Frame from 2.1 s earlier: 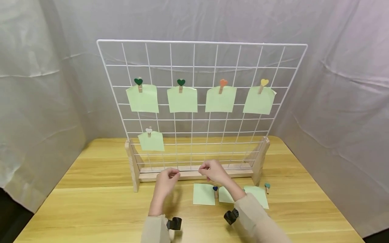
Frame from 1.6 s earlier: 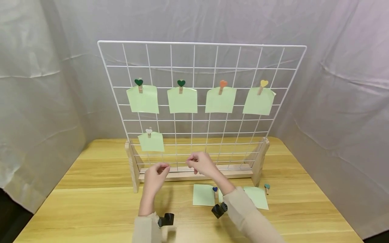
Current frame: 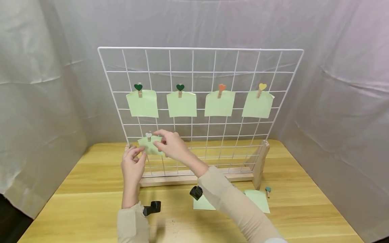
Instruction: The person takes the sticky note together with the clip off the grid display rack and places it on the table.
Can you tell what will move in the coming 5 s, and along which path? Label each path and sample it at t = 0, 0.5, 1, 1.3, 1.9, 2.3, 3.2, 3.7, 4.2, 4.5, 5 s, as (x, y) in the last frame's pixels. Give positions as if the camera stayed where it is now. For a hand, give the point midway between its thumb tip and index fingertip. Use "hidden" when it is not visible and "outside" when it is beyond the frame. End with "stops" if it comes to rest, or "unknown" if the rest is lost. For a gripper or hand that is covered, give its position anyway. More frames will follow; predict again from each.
light green sticky note: (150, 146) (149, 148) (149, 148) (149, 149) (149, 149) (150, 149) (149, 151) (150, 153) (152, 155) (153, 158) (155, 161)
white heart wooden clip: (149, 136) (149, 136) (149, 136) (148, 136) (148, 136) (148, 136) (148, 135) (153, 133) (157, 137) (162, 140) (169, 146)
left hand: (146, 151) (144, 150) (144, 151) (144, 150) (144, 150) (144, 150) (142, 154) (142, 158) (143, 160) (143, 162) (144, 166)
right hand: (154, 138) (150, 133) (149, 132) (149, 134) (149, 136) (149, 136) (149, 133) (153, 130) (158, 134) (162, 137) (169, 144)

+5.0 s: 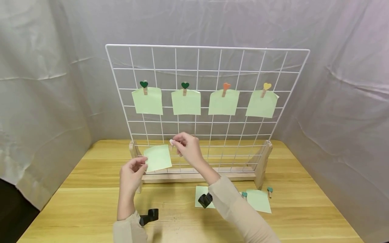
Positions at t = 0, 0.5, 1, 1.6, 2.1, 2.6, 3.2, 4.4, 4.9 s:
light green sticky note: (158, 158) (160, 164) (163, 168) (168, 175) (173, 180) (174, 186) (176, 191) (178, 194) (178, 195)
white heart wooden clip: (172, 143) (175, 152) (179, 161) (184, 169) (186, 176) (189, 182) (191, 190) stops
left hand: (148, 162) (150, 167) (154, 172) (159, 178) (164, 181) (166, 186) (168, 190) (170, 192) (169, 187)
right hand: (173, 141) (177, 150) (181, 158) (187, 167) (188, 173) (192, 180) (192, 186) (194, 189) (194, 185)

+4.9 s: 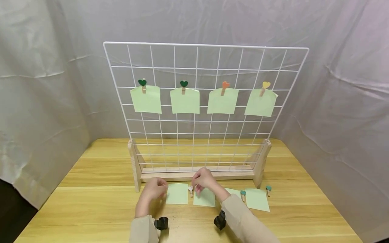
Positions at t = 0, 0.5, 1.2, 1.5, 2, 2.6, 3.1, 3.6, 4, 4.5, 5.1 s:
left hand: (168, 185) (164, 173) (156, 155) (154, 148) (150, 134) (145, 120) (137, 109) (135, 104) stops
right hand: (193, 184) (188, 174) (178, 157) (173, 151) (162, 134) (153, 118) (151, 101) (147, 83) (144, 80) (142, 81) (143, 84)

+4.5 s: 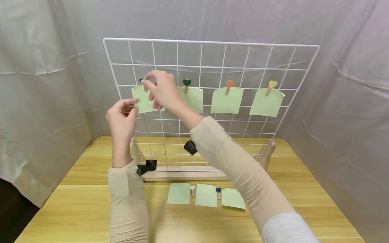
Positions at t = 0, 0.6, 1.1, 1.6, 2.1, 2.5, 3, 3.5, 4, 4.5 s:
light green sticky note: (145, 100) (146, 100) (145, 101) (146, 102) (148, 106) (148, 111) (149, 120) (151, 128) (151, 138) (154, 154)
dark green heart wooden clip: (143, 83) (144, 84) (144, 81) (146, 78) (151, 86) (158, 98) (160, 110) (165, 120) (170, 129) (171, 144)
left hand: (137, 103) (138, 103) (136, 103) (138, 107) (137, 111) (136, 117) (137, 125) (139, 133) (139, 143) (143, 158)
right hand: (144, 79) (145, 82) (144, 79) (148, 77) (154, 84) (159, 96) (161, 107) (167, 117) (172, 127) (174, 140)

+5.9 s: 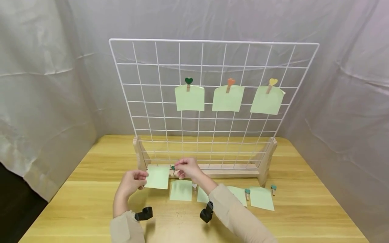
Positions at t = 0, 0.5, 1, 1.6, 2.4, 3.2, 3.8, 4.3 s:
light green sticky note: (157, 177) (157, 187) (157, 189) (156, 191) (162, 191) stops
dark green heart wooden clip: (173, 170) (171, 181) (170, 185) (168, 189) stops
left hand: (148, 179) (148, 187) (147, 190) (146, 192) (157, 168) (170, 142) (176, 128) (177, 116)
right hand: (175, 167) (172, 178) (171, 183) (169, 186) (175, 174) (187, 145) (192, 127) (194, 111)

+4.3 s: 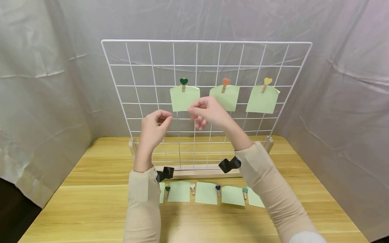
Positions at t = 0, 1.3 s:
left hand: (172, 117) (172, 100)
right hand: (190, 112) (185, 80)

